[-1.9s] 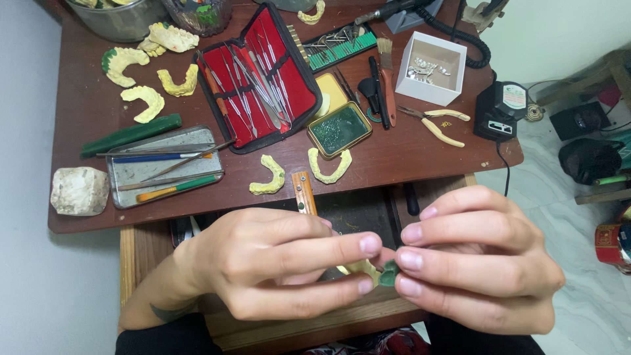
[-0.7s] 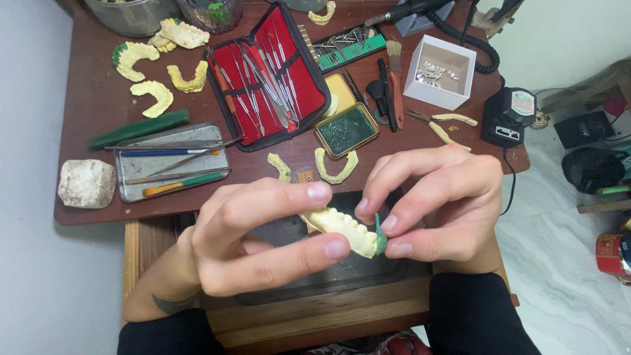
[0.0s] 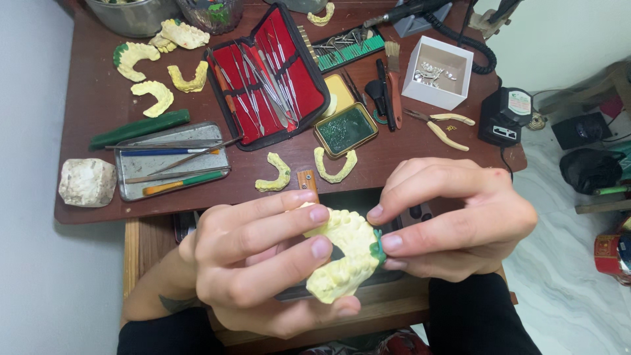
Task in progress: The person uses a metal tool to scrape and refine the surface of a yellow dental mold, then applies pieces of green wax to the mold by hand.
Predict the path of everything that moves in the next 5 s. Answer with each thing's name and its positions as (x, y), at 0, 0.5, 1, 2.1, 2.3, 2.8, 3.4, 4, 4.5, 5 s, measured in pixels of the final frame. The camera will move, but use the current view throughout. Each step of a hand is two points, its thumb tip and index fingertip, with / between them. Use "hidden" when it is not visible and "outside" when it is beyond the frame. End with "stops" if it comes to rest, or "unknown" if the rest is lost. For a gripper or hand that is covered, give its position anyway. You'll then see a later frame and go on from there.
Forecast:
yellow dental mold with green wax: (347, 250) (348, 252) (333, 263) (342, 252) (346, 249) (380, 248) (377, 254) (374, 268) (371, 267) (379, 273)
left hand: (359, 303)/(336, 285) (356, 305)/(321, 263) (319, 265)/(333, 309) (328, 261)/(312, 255) (356, 278)/(315, 237) (366, 258)/(363, 231) (363, 267)/(356, 239) (354, 270)/(359, 240) (351, 270)/(357, 237) (359, 275)/(360, 255)
right hand: (386, 260)/(387, 241) (395, 262)/(384, 254) (372, 257)/(375, 257) (376, 268)/(383, 247) (367, 285)/(382, 234) (363, 271)/(392, 225) (364, 278)/(388, 229) (395, 240)/(375, 238) (395, 303)/(384, 244) (401, 294)/(383, 257)

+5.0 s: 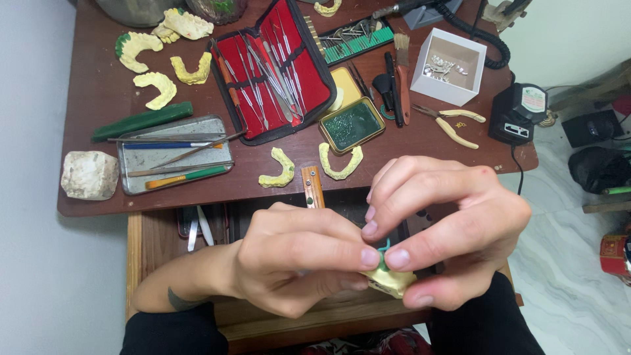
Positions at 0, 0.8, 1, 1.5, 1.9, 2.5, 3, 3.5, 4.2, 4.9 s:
yellow dental mold with green wax: (386, 278) (382, 267) (377, 265) (378, 245) (377, 234) (375, 227) (377, 249) (379, 251) (376, 250) (379, 254)
left hand: (365, 279)/(368, 259) (359, 278)/(367, 274) (362, 290)/(361, 248) (347, 246)/(353, 232) (350, 232)/(345, 218) (348, 224)/(341, 210) (350, 251)/(353, 234) (357, 260)/(355, 225) (353, 252)/(353, 240) (357, 260)/(352, 247)
right hand: (410, 300)/(390, 261) (386, 284)/(410, 267) (380, 279)/(405, 258) (376, 273)/(406, 239) (371, 263)/(409, 230) (373, 249)/(408, 210) (389, 280)/(414, 229) (386, 274)/(412, 248) (382, 264)/(402, 251) (393, 269)/(406, 258)

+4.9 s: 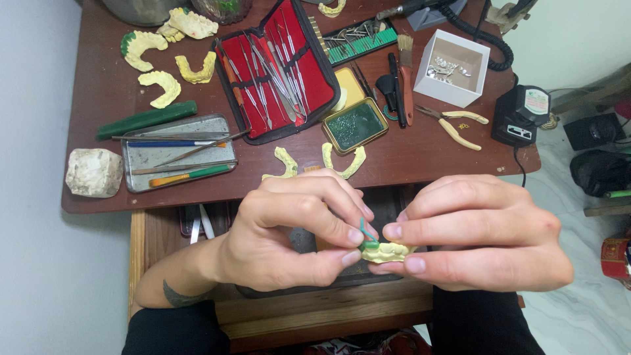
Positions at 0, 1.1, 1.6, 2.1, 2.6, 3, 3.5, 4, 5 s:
yellow dental mold with green wax: (383, 251) (394, 267) (391, 267) (403, 264) (403, 270) (402, 275) (402, 280) (400, 281) (404, 284)
left hand: (360, 257)/(356, 244) (353, 270)/(377, 287) (353, 271)/(378, 277) (350, 269)/(381, 249) (366, 272)/(383, 251) (366, 277)/(384, 253) (364, 278)/(377, 257) (365, 284)/(367, 259) (364, 292)/(378, 274)
right hand: (396, 266)/(409, 256) (436, 307)/(425, 308) (432, 304)/(431, 307) (410, 297)/(450, 256) (416, 302)/(451, 253) (419, 307)/(451, 253) (416, 314)/(446, 259) (412, 321)/(441, 271) (396, 317)/(442, 282)

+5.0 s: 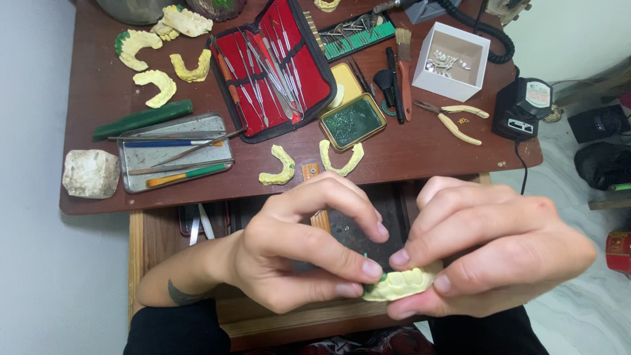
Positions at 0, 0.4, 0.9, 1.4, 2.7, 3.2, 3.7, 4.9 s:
yellow dental mold with green wax: (398, 284) (393, 282) (377, 259) (370, 258) (360, 279) (375, 285) (376, 281) (363, 284)
left hand: (358, 292)/(371, 274) (358, 285)/(377, 277) (357, 267)/(371, 266) (360, 262)/(352, 269) (347, 277)/(334, 223) (355, 293)/(343, 230) (353, 295)/(339, 231) (344, 272)/(341, 215)
right hand: (391, 317)/(437, 282) (395, 308)/(426, 291) (420, 297)/(426, 295) (411, 298)/(401, 315) (448, 270)/(372, 229) (438, 258)/(372, 235) (391, 255)/(376, 237) (361, 270)/(360, 217)

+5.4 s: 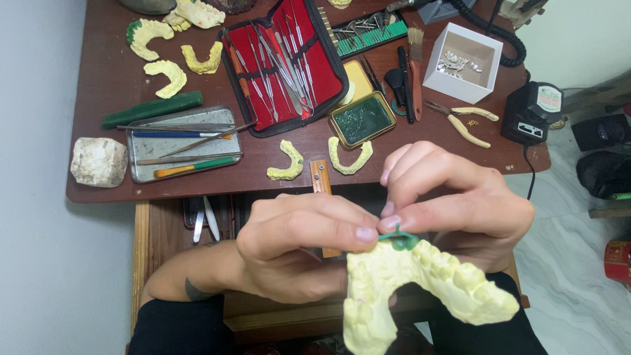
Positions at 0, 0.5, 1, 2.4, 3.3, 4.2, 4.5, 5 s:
yellow dental mold with green wax: (404, 276) (406, 298) (406, 300) (407, 299) (370, 279) (383, 280) (389, 274) (397, 279)
left hand: (373, 275)/(368, 235) (376, 281)/(368, 265) (370, 290)/(366, 278) (372, 283)/(360, 279) (382, 286)/(378, 231) (380, 261)/(386, 226) (379, 243)/(384, 238) (380, 261)/(389, 255)
right hand: (416, 259)/(391, 227) (415, 279)/(394, 248) (407, 279)/(393, 249) (449, 278)/(459, 274) (417, 259)/(442, 269) (409, 236)/(448, 213) (410, 238)/(460, 230) (403, 257)/(491, 249)

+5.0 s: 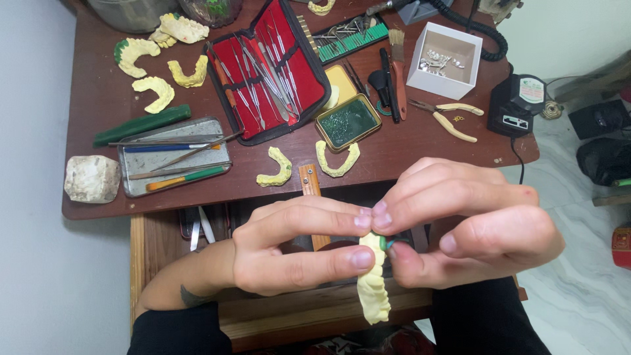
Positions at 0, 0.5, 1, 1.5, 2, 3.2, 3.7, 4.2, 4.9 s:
yellow dental mold with green wax: (374, 276) (387, 288) (389, 292) (392, 304) (388, 314) (371, 300) (376, 316) (375, 306) (369, 273)
left hand: (360, 259)/(365, 253) (373, 300)/(378, 305) (373, 311)/(383, 308) (383, 319)/(395, 330) (401, 340)/(403, 334) (376, 328)/(379, 308) outside/(362, 293) (350, 314)/(366, 292) (349, 265)/(356, 244)
right hand: (379, 254)/(457, 241) (457, 286)/(441, 284) (442, 308)/(495, 309) (421, 295)/(410, 293) (406, 299)/(425, 323) (386, 305)/(404, 337) (391, 294)/(398, 329) (385, 291)/(404, 324) (394, 248)/(435, 289)

